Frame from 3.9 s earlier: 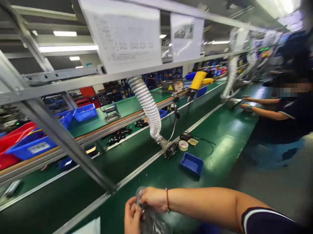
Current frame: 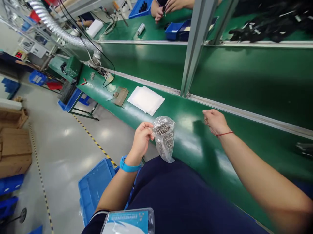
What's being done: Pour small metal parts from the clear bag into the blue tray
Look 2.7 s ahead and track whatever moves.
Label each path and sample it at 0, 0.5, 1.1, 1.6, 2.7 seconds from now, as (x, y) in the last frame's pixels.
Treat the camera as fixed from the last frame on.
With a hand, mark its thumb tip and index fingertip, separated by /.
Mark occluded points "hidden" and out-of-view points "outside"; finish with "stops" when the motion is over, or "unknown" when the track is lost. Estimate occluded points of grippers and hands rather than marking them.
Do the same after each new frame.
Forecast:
clear plastic bag of small metal parts: (164, 138) (180, 142) (167, 132) (164, 131) (159, 141)
left hand: (152, 131)/(152, 127) (177, 131)/(174, 123) (155, 127)/(153, 122) (151, 126)/(149, 122) (154, 146)/(152, 137)
right hand: (200, 108)/(201, 115) (175, 117)/(177, 122) (223, 122)/(227, 124) (210, 116)/(213, 116) (165, 157)/(172, 126)

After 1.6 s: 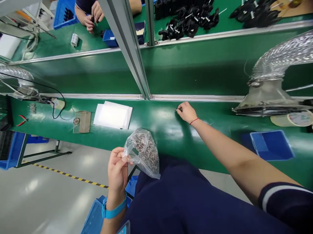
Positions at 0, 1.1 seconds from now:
clear plastic bag of small metal parts: (144, 152) (143, 166)
left hand: (127, 156)/(124, 150) (140, 174)/(134, 164)
right hand: (176, 110)/(178, 108) (156, 176)/(149, 142)

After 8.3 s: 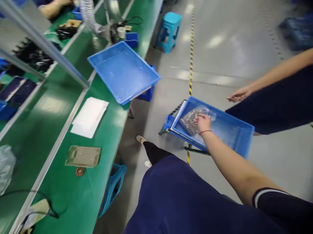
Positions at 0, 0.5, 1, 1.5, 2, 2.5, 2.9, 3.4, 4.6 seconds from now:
clear plastic bag of small metal parts: (193, 122) (194, 121) (195, 120) (192, 123) (197, 121) (196, 122) (197, 122) (211, 121) (222, 126)
handful of loose small metal parts: hidden (226, 126) (226, 126) (226, 126) (226, 126) (223, 127) (219, 124) (233, 124) hidden

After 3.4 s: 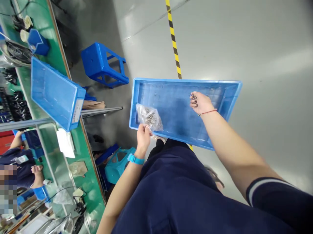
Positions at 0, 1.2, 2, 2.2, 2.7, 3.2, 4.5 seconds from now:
clear plastic bag of small metal parts: (150, 118) (162, 121) (159, 121) (158, 119) (159, 117) (157, 121) (160, 120)
left hand: (147, 127)/(148, 128) (153, 130)/(153, 135) (153, 127)/(153, 132) (157, 125)/(156, 130) (156, 127)/(154, 131) (151, 131)/(150, 135) (154, 129)/(153, 134)
right hand: (187, 90)/(185, 96) (202, 98)/(209, 95) unknown

